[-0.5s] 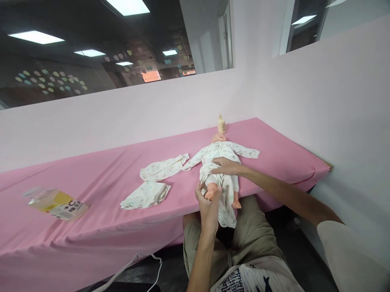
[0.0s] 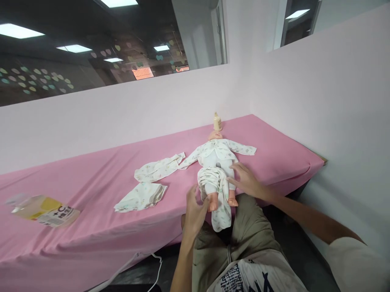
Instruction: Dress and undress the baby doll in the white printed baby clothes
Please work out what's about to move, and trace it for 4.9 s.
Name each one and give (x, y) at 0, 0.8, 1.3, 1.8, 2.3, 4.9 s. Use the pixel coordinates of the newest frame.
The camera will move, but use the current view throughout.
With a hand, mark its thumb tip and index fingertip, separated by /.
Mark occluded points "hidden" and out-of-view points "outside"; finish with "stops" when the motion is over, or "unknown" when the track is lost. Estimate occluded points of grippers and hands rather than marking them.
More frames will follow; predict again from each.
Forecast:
white printed baby pants: (217, 188) (232, 215) (228, 216) (231, 219) (229, 200) (232, 180)
left hand: (207, 195)/(197, 184) (215, 175)/(214, 173) (211, 173)/(202, 174) (225, 196)/(223, 195) (212, 163)/(208, 165) unknown
right hand: (228, 179)/(229, 171) (245, 219)/(247, 224) (244, 237)/(249, 238) (242, 228)/(243, 231) (254, 201)/(252, 203) (265, 160)/(262, 162)

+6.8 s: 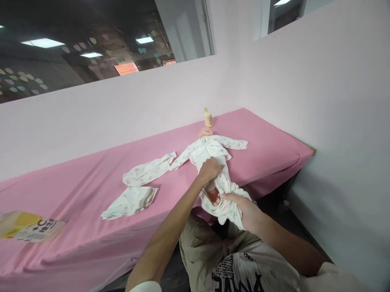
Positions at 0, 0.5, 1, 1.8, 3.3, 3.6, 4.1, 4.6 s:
white printed baby pants: (224, 200) (224, 201) (230, 201) (225, 185) (226, 180) (225, 178) (222, 178) (222, 182)
left hand: (224, 166)/(219, 168) (226, 162)/(216, 152) (231, 161)/(215, 152) (242, 195)/(235, 174) (226, 179)/(229, 180) (223, 181)/(227, 175) (228, 177)/(228, 176) (207, 183)/(206, 173)
right hand: (221, 195)/(220, 196) (214, 208)/(214, 204) (232, 189)/(231, 183) (237, 171)/(229, 175) unknown

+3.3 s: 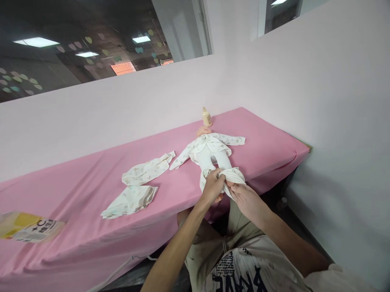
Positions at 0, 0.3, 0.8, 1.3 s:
left hand: (224, 177)/(228, 178) (222, 179)/(225, 173) (227, 175)/(227, 174) (206, 182)/(205, 172)

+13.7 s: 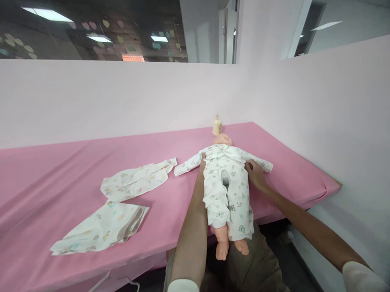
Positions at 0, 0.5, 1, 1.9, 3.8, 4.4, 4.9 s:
white printed baby pants: (227, 195) (231, 194) (228, 193) (227, 194) (229, 203) (230, 204) (233, 209)
right hand: (246, 164)/(247, 169) (249, 166)/(249, 169) (237, 237)/(232, 237) (234, 233)/(234, 233) (219, 153)/(220, 156) (244, 165)/(245, 168) (251, 157)/(249, 158)

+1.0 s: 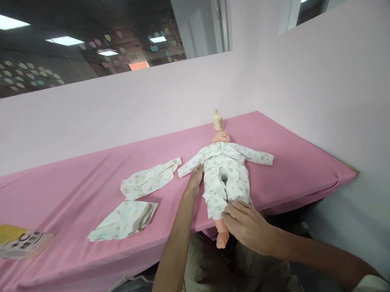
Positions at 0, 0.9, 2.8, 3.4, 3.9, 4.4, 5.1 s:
white printed baby pants: (226, 188) (225, 189) (226, 198) (226, 198) (226, 204) stops
left hand: (206, 163)/(209, 166) (209, 237)/(214, 234) (202, 152)/(214, 153) (208, 153)/(213, 158) (208, 161)/(212, 153) (207, 164)/(212, 152) (207, 172)/(207, 179)
right hand: (233, 229)/(228, 229) (231, 225)/(231, 225) (217, 149)/(219, 152) (242, 159)/(244, 162) (246, 151)/(245, 153) (248, 162)/(249, 168) (246, 170)/(245, 173)

